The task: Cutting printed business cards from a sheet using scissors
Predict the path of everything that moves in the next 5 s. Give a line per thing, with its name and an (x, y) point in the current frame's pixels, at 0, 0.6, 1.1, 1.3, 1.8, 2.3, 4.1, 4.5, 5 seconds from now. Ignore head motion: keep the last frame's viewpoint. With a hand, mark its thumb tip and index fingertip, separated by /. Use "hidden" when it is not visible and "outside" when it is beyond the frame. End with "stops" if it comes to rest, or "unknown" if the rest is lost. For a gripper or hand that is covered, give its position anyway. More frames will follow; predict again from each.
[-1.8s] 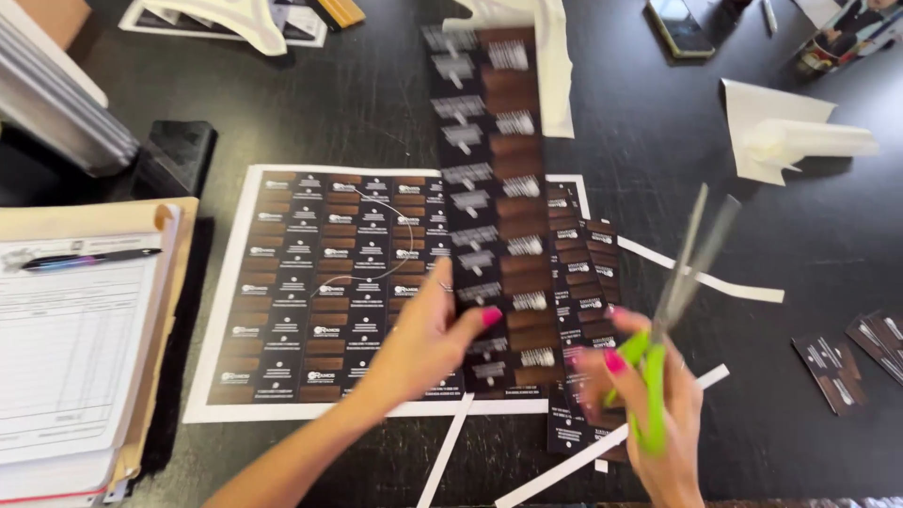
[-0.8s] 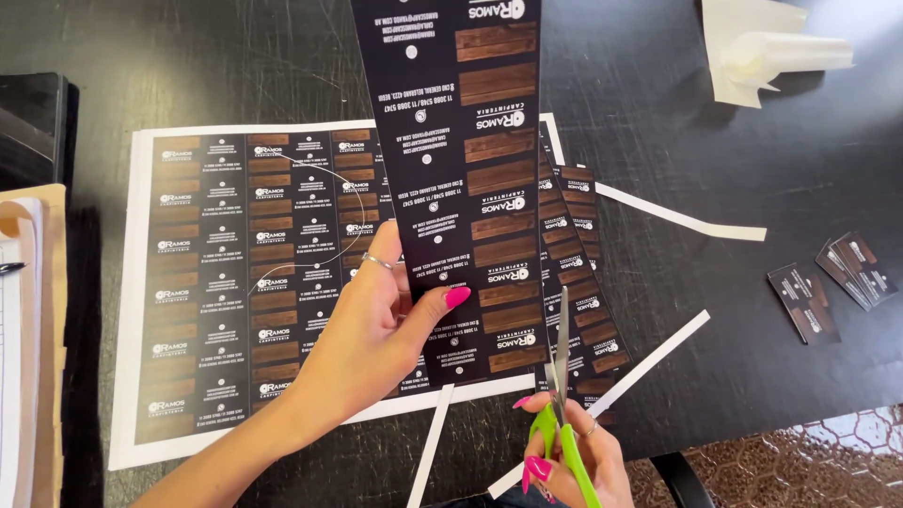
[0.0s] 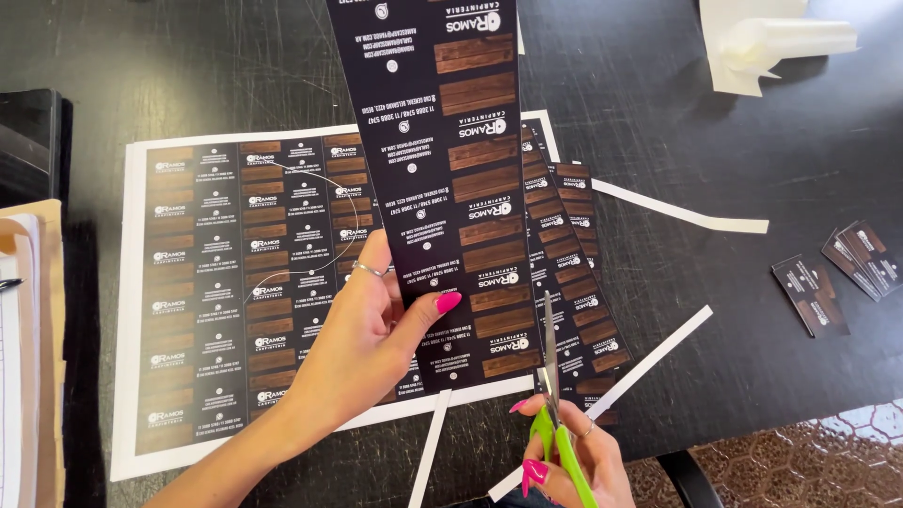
green-handled scissors: (550, 399) (550, 394) (550, 394) (550, 392) (552, 395) (556, 392) (571, 401) (585, 404) (587, 397)
strip of printed business cards: (449, 183) (449, 181) (447, 179) (446, 177) (452, 178) (451, 181) (481, 178) (502, 201) (501, 202)
left hand: (451, 296)/(444, 241) (454, 299)/(448, 242) (454, 299)/(446, 244) (454, 301)/(448, 238) (451, 300)/(444, 246) (451, 303)/(447, 235) (464, 333)/(468, 277) (473, 358)/(486, 307) (472, 360)/(486, 303)
right hand: (523, 458)/(519, 410) (521, 460)/(519, 411) (524, 455)/(520, 410) (528, 454)/(521, 410) (523, 447)/(518, 415) (525, 443)/(522, 421) (540, 437)/(533, 418) (529, 441)/(553, 399) (584, 403)/(533, 396)

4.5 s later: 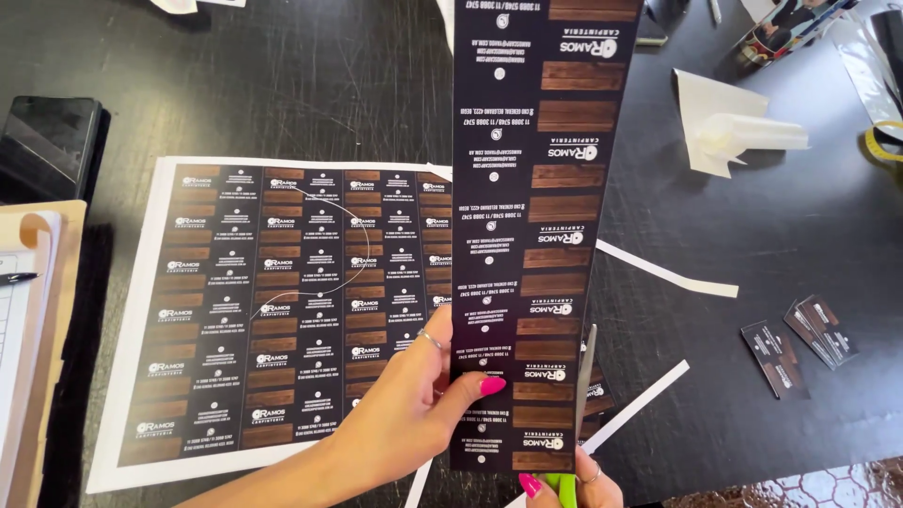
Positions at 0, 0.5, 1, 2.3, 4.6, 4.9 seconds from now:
green-handled scissors: (576, 440) (575, 437) (575, 431) (593, 413) (564, 437) (560, 431)
strip of printed business cards: (528, 240) (528, 240) (527, 245) (561, 296) (522, 367) (521, 374)
left hand: (492, 376)/(505, 332) (491, 378)/(506, 328) (497, 377)/(508, 329) (513, 414)/(535, 359) (506, 389)/(504, 353) (508, 400)/(506, 361)
right hand: (522, 474)/(545, 435) (572, 443)/(522, 433) (568, 440)/(522, 434) (544, 455)/(561, 423) (548, 497)/(540, 450) (549, 458)/(548, 425)

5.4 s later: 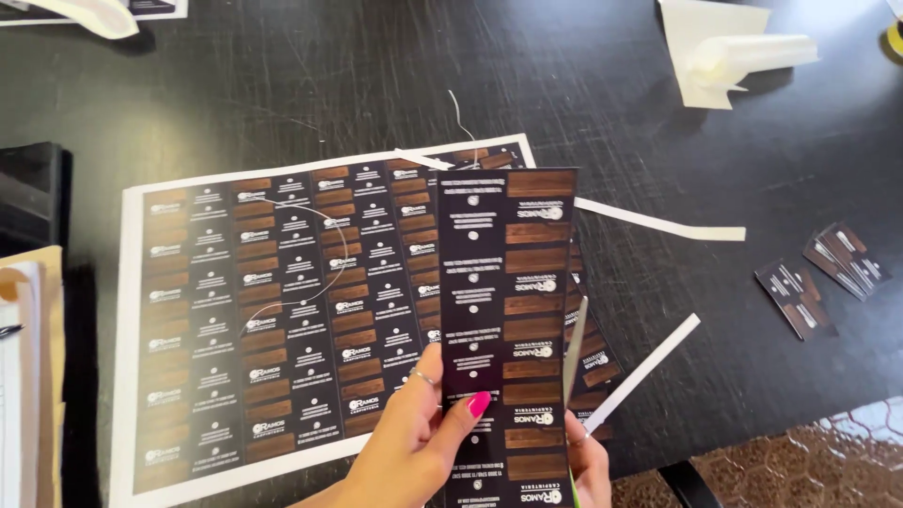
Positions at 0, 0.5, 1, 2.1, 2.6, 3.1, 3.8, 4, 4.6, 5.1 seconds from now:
green-handled scissors: (567, 404) (573, 401) (572, 401) hidden hidden (571, 400) (580, 376) stops
strip of printed business cards: (505, 367) (505, 369) (498, 371) (503, 376) (503, 383) (499, 387) (505, 400) (504, 400) (511, 411) (508, 409)
left hand: (484, 397)/(497, 344) (478, 398)/(497, 345) (477, 403)/(490, 333) (473, 408)/(489, 332) (478, 412)/(495, 332) (467, 401)/(489, 327) (473, 410)/(498, 347) (475, 412)/(501, 347) (478, 419)/(506, 353) (481, 419)/(505, 345)

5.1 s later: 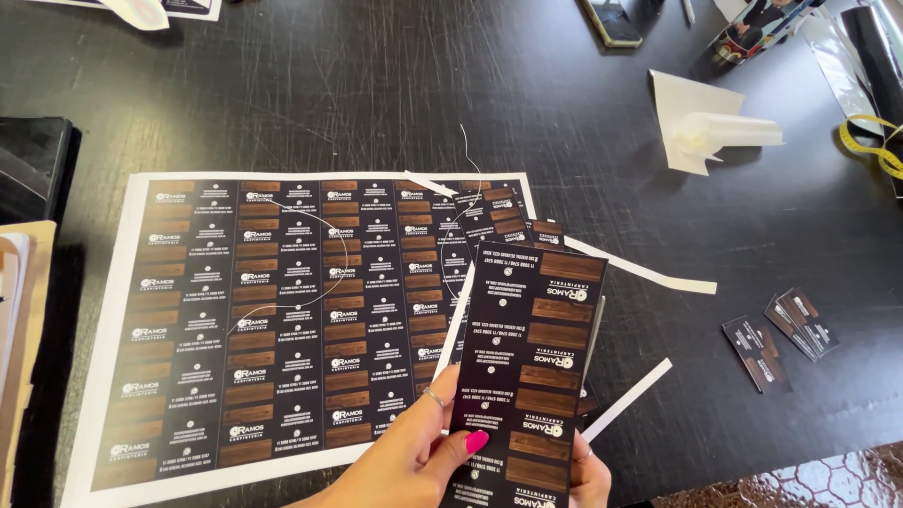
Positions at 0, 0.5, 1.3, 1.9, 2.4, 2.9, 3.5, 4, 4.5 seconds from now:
green-handled scissors: (580, 402) (590, 383) (587, 379) (590, 377) (593, 372) (567, 353) (570, 362) (650, 342) (530, 408)
strip of printed business cards: (515, 428) (521, 437) (518, 437) (519, 437) (525, 437) (508, 415) (390, 276) (377, 335) (267, 313)
left hand: (489, 435)/(516, 367) (491, 445)/(521, 381) (486, 444)/(516, 370) (490, 443)/(511, 363) (498, 443)/(522, 372) (484, 425)/(501, 357) (344, 292)/(323, 245) (454, 345)/(374, 401) (440, 320)/(431, 322)
right hand: (524, 449)/(515, 409) (527, 445)/(554, 402) (518, 433)/(517, 390) (521, 434)/(516, 388) (529, 438)/(526, 388) (502, 421)/(510, 378) (505, 386)/(524, 342) (594, 363)/(613, 328) (547, 415)/(524, 399)

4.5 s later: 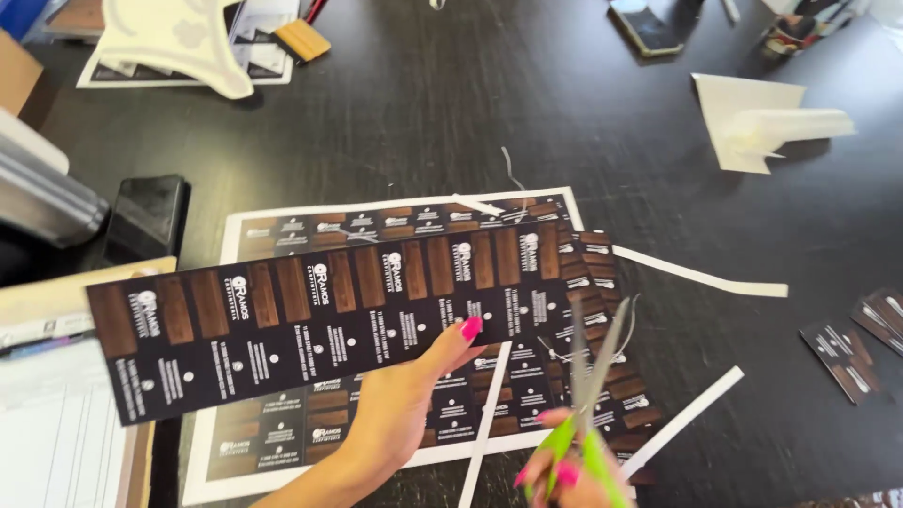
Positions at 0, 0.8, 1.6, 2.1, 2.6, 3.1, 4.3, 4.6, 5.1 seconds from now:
green-handled scissors: (584, 415) (528, 417) (530, 411) (530, 413) (529, 415) (532, 421) (537, 416) stops
strip of printed business cards: (346, 317) (367, 332) (371, 330) (371, 330) (368, 331) (369, 331) (370, 339) (373, 342) (379, 346)
left hand: (487, 320)/(480, 323) (482, 349)/(504, 357) (484, 354)/(504, 357) (487, 357)/(505, 360) (488, 358)/(504, 374) (482, 359)/(503, 364) (489, 363)/(508, 369) (495, 366)/(507, 377) (497, 370)/(516, 378)
right hand: (601, 421)/(577, 406) (493, 467)/(495, 421) (495, 462)/(498, 419) (498, 464)/(504, 419) (498, 463)/(497, 420) (496, 459)/(496, 428) (500, 462)/(501, 435) (504, 463)/(503, 442) (508, 460)/(503, 441)

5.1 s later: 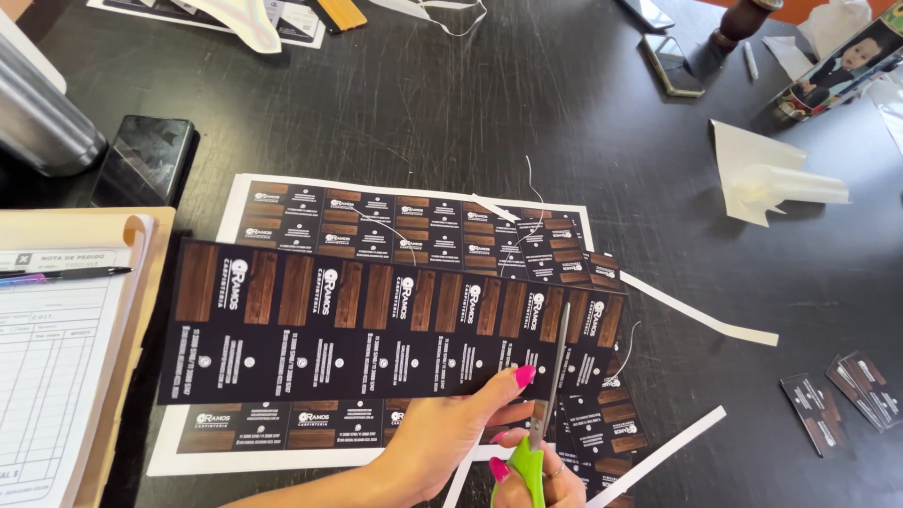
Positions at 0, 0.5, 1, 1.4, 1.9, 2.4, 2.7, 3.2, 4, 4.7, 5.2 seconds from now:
green-handled scissors: (538, 426) (549, 426) (546, 425) (545, 424) (541, 411) (666, 366) (533, 435) (528, 423) (529, 419) stops
strip of printed business cards: (401, 330) (412, 342) (413, 343) (413, 342) (393, 323) (453, 303) (430, 298) (444, 312) stops
left hand: (525, 372)/(534, 382) (536, 389)/(540, 399) (534, 382)/(542, 392) (534, 377)/(539, 387) (520, 370)/(526, 374) (517, 356)/(491, 398) (501, 332)/(477, 382) (503, 352)/(517, 359) stops
right hand: (500, 464)/(497, 444) (510, 453)/(514, 434) (514, 459)/(508, 428) (512, 459)/(503, 429) (501, 454)/(501, 425) (610, 372)/(625, 350) (487, 475)/(491, 431) (485, 466)/(490, 422) stops

